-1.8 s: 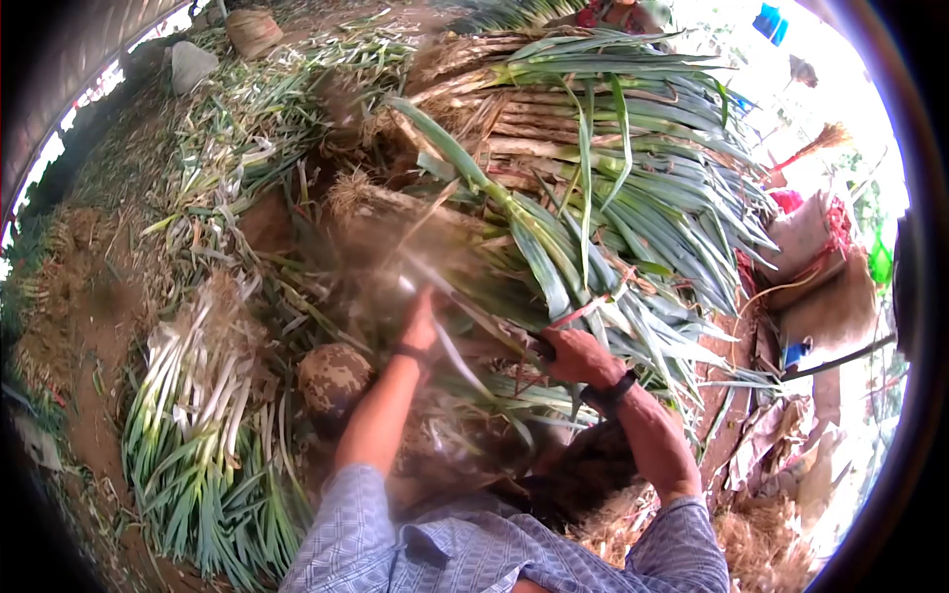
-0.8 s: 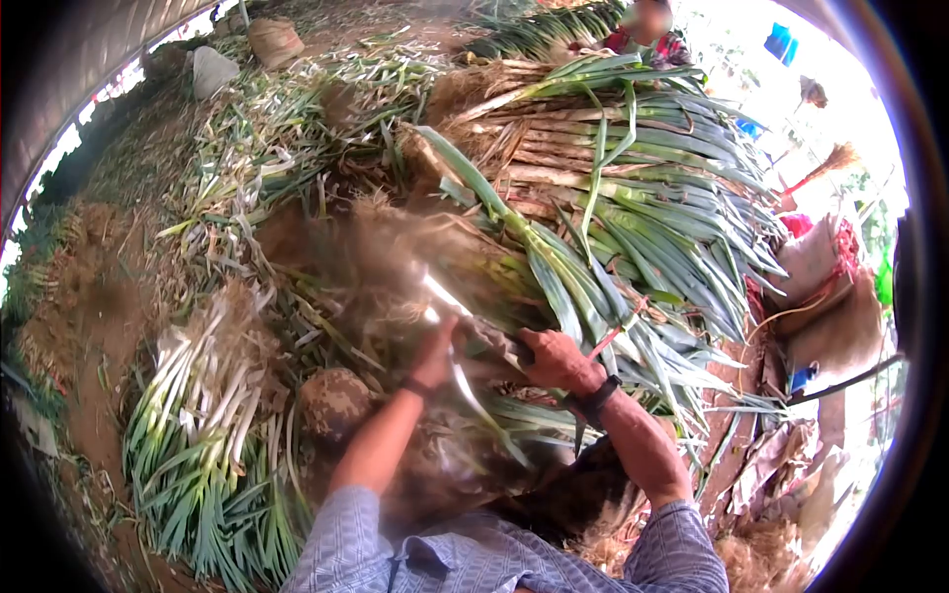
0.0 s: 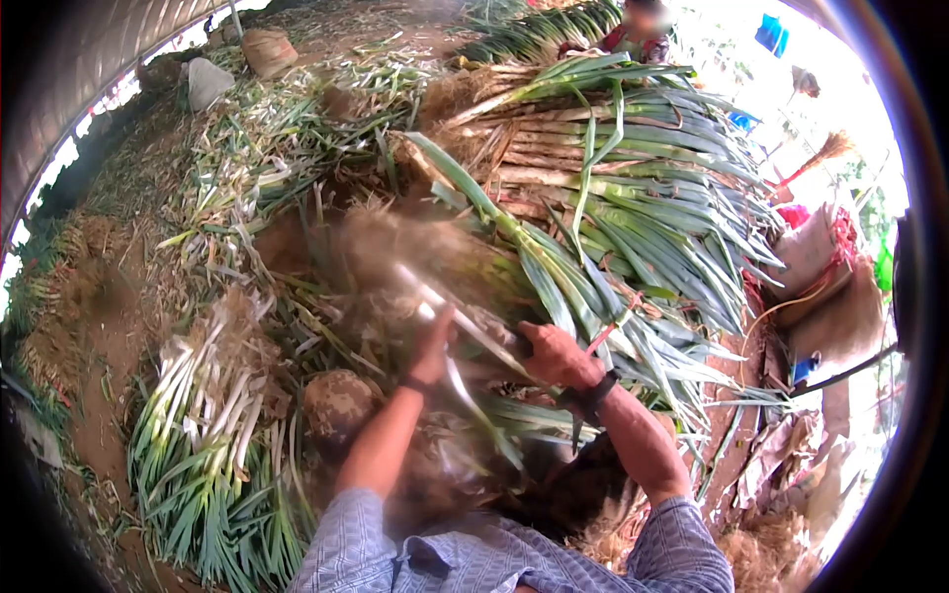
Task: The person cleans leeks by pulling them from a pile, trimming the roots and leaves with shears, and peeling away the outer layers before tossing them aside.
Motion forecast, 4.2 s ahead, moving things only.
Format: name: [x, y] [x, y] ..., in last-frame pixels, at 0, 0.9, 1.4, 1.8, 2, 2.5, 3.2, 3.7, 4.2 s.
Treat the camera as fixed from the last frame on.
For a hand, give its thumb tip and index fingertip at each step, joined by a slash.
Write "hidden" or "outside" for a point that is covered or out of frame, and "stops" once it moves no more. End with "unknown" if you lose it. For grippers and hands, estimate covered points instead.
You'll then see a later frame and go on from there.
metal tool with dark handle: [504, 335] [542, 398] [533, 382] [514, 366] [510, 365] [517, 370] [522, 370] [560, 326] [576, 330]
pair of thin leeks: [472, 350] [448, 368] [452, 359] [454, 358] [459, 352] [467, 364] [466, 379] [410, 363] [131, 325]
left hand: [445, 307]/[448, 320] [385, 296]/[391, 295] [408, 292]/[418, 293] [404, 293]/[423, 293] [417, 297]/[434, 297] [424, 295]/[441, 294] [433, 299]/[434, 302] [327, 261]/[335, 278] [118, 188]/[112, 226]
right hand: [523, 355]/[519, 336] [570, 412]/[560, 390] [557, 397]/[552, 380] [528, 386]/[531, 361] [527, 381]/[529, 362] [534, 384]/[533, 369] [542, 386]/[535, 368] [575, 361]/[579, 351] [590, 362]/[598, 354]

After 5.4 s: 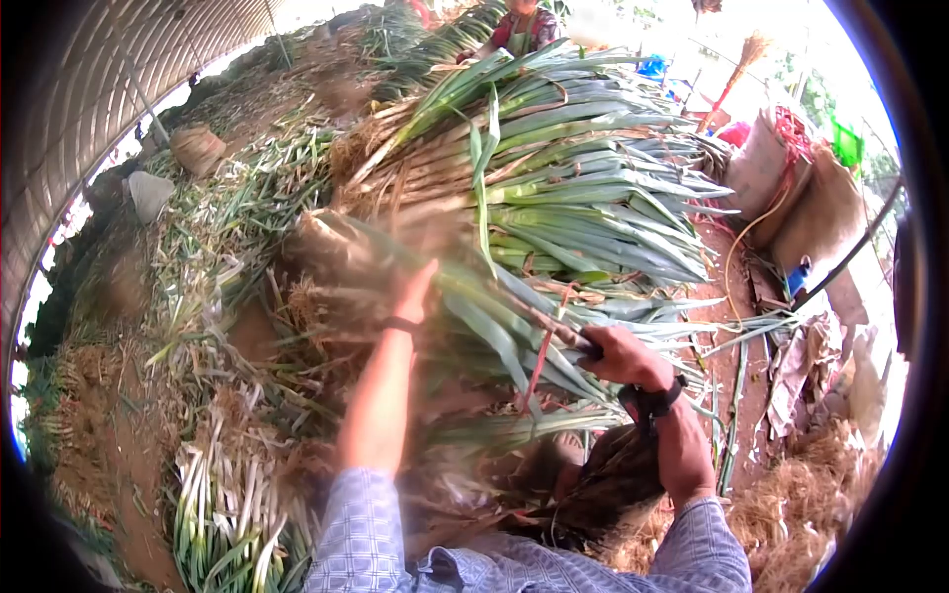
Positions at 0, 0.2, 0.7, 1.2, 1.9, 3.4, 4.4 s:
metal tool with dark handle: [560, 332] [553, 344] [512, 395] [497, 399] [483, 408] stops
thick leek with broad leaves: [445, 282] [448, 289] [403, 360] [373, 340] [388, 360] [377, 354] [378, 356]
left hand: [435, 260]/[427, 267] [431, 274]/[423, 280] [424, 380]/[424, 376] [389, 364]/[385, 358] [395, 371]/[403, 372] [369, 359]/[381, 358] [372, 369]/[373, 367]
right hand: [582, 361]/[584, 350] [581, 371]/[584, 361] [538, 406]/[535, 394] [523, 413]/[520, 399] [503, 419]/[508, 404] stops

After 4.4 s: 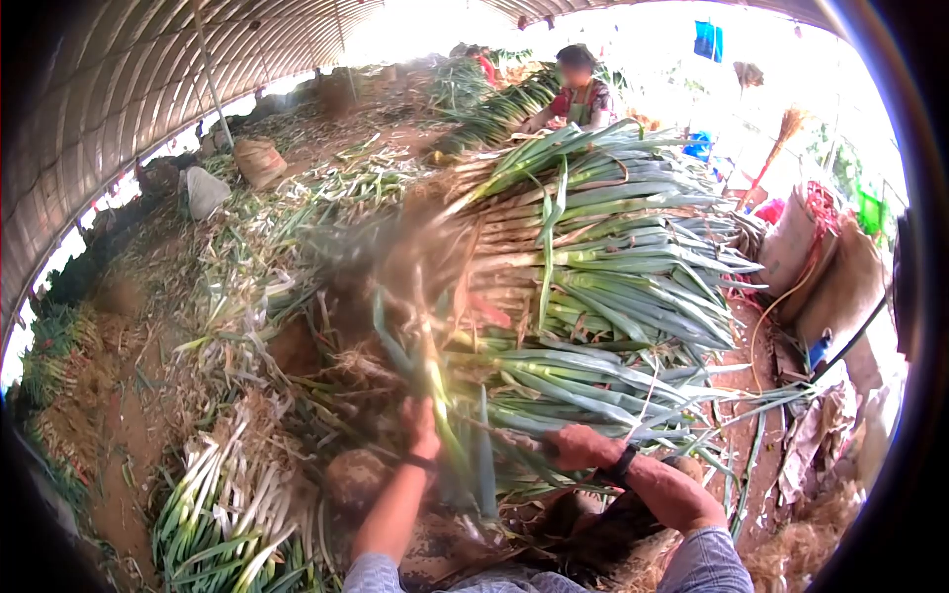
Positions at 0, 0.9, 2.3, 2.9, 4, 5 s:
metal tool with dark handle: [525, 442] [528, 428] [526, 418] [524, 416] [513, 419] [480, 396]
thick leek with broad leaves: [436, 385] [426, 383] [446, 386] [447, 393] [468, 433] [463, 438]
left hand: [425, 398]/[425, 397] [440, 385]/[437, 376] [435, 377]/[450, 378] [431, 376]/[453, 387] [454, 413]/[467, 419] [445, 420]/[468, 430]
right hand: [544, 455]/[545, 446] [554, 447]/[551, 435] [542, 436]/[545, 423] [540, 426]/[541, 416] [529, 431]/[535, 421] [491, 410]/[491, 399]

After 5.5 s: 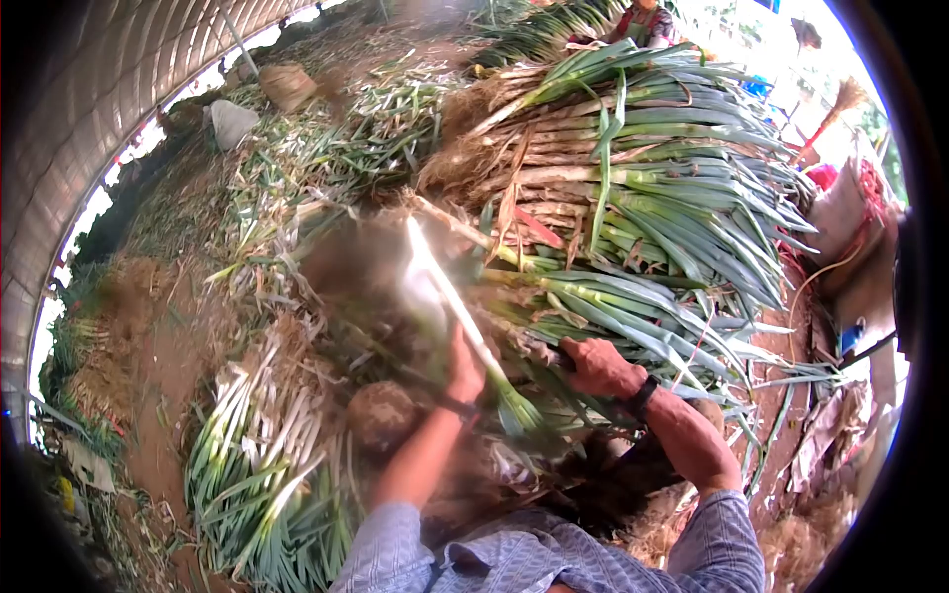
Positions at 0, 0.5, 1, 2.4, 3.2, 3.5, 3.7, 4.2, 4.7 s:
metal tool with dark handle: [540, 351] [547, 344] [528, 333] [520, 344] [524, 343] [515, 346] [516, 343] [538, 331] [536, 335]
thick leek with broad leaves: [480, 348] [481, 358] [486, 374] [473, 379] [458, 367] [459, 367] [466, 368] [481, 375] [474, 369]
left hand: [452, 316]/[471, 318] [421, 289]/[444, 298] [425, 298]/[462, 325] [412, 288]/[437, 296] [396, 256]/[406, 265] [401, 249]/[415, 250] [399, 260]/[427, 258] [458, 291]/[463, 292] [445, 287]/[451, 288]
right hand: [563, 369]/[565, 354] [566, 363]/[562, 342] [551, 353]/[549, 332] [546, 363]/[545, 347] [546, 362]/[548, 345] [542, 362]/[539, 342] [539, 358]/[538, 337] [562, 350]/[551, 330] [557, 353]/[555, 334]

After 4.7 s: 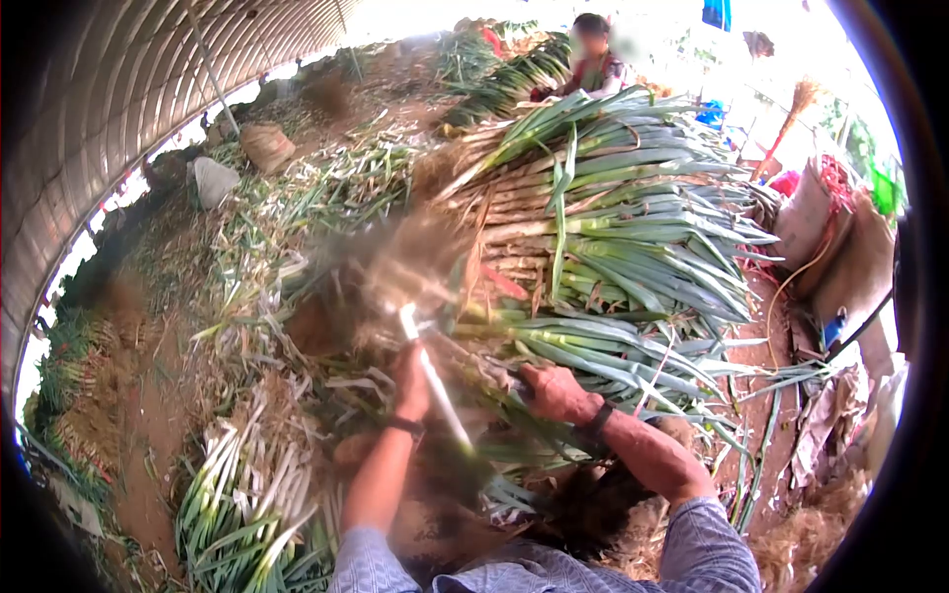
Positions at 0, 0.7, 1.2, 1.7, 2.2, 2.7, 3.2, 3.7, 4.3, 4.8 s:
metal tool with dark handle: [504, 380] [526, 387] [565, 396] [573, 402] [573, 396] [533, 378] [556, 414] [526, 411] [558, 408] [543, 408]
thick leek with broad leaves: [451, 415] [288, 364] [219, 482] hidden hidden hidden hidden hidden hidden hidden
leek with bushy roots: hidden [482, 382] [482, 382] [482, 382] [503, 387] [493, 391] [499, 409] [489, 407] [483, 405] [482, 396]
left hand: [419, 342]/[424, 343] [246, 242]/[258, 246] [259, 417]/[249, 404] [464, 388]/[467, 393] [513, 391]/[512, 399] [513, 403]/[509, 411] [506, 421]/[503, 430] [504, 422]/[506, 427] [471, 404]/[464, 401] [447, 391]/[447, 386]
right hand: [525, 394]/[522, 376] [548, 401]/[548, 391] [582, 411]/[580, 399] [595, 413]/[588, 403] [589, 408]/[585, 398] [552, 392]/[544, 384] [579, 422]/[576, 415] [553, 420]/[551, 413] [576, 415]/[574, 406] [560, 425]/[559, 411]

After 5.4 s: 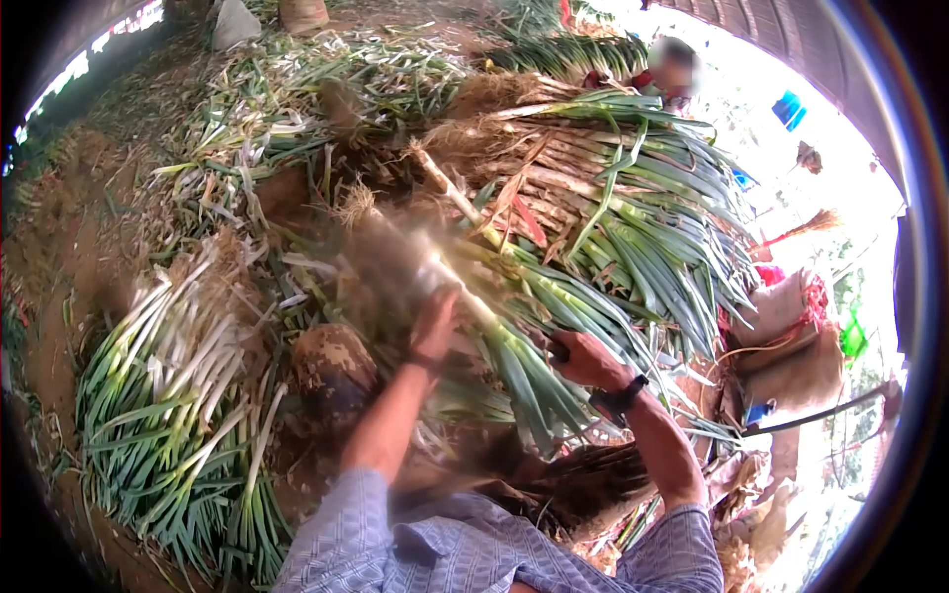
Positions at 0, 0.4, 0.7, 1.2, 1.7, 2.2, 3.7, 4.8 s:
metal tool with dark handle: [544, 342] [520, 315] [518, 332] [485, 327] [470, 322] [502, 330] [538, 356] [562, 353]
leek with bushy roots: [486, 320] [499, 338] [499, 351] [494, 359] [490, 357] [487, 356] [102, 296] hidden
left hand: [455, 288]/[461, 287] [485, 318]/[486, 318] [481, 329]/[483, 331] [483, 343]/[483, 350] [481, 342]/[484, 347] [476, 342]/[482, 341] [112, 234]/[95, 208] [528, 317]/[529, 322]
right hand: [553, 357]/[555, 348] [522, 329]/[522, 321] [530, 342]/[530, 335] [497, 340]/[493, 331] [482, 331]/[483, 323] [518, 342]/[515, 333] [558, 372]/[556, 363] [574, 367]/[570, 357]

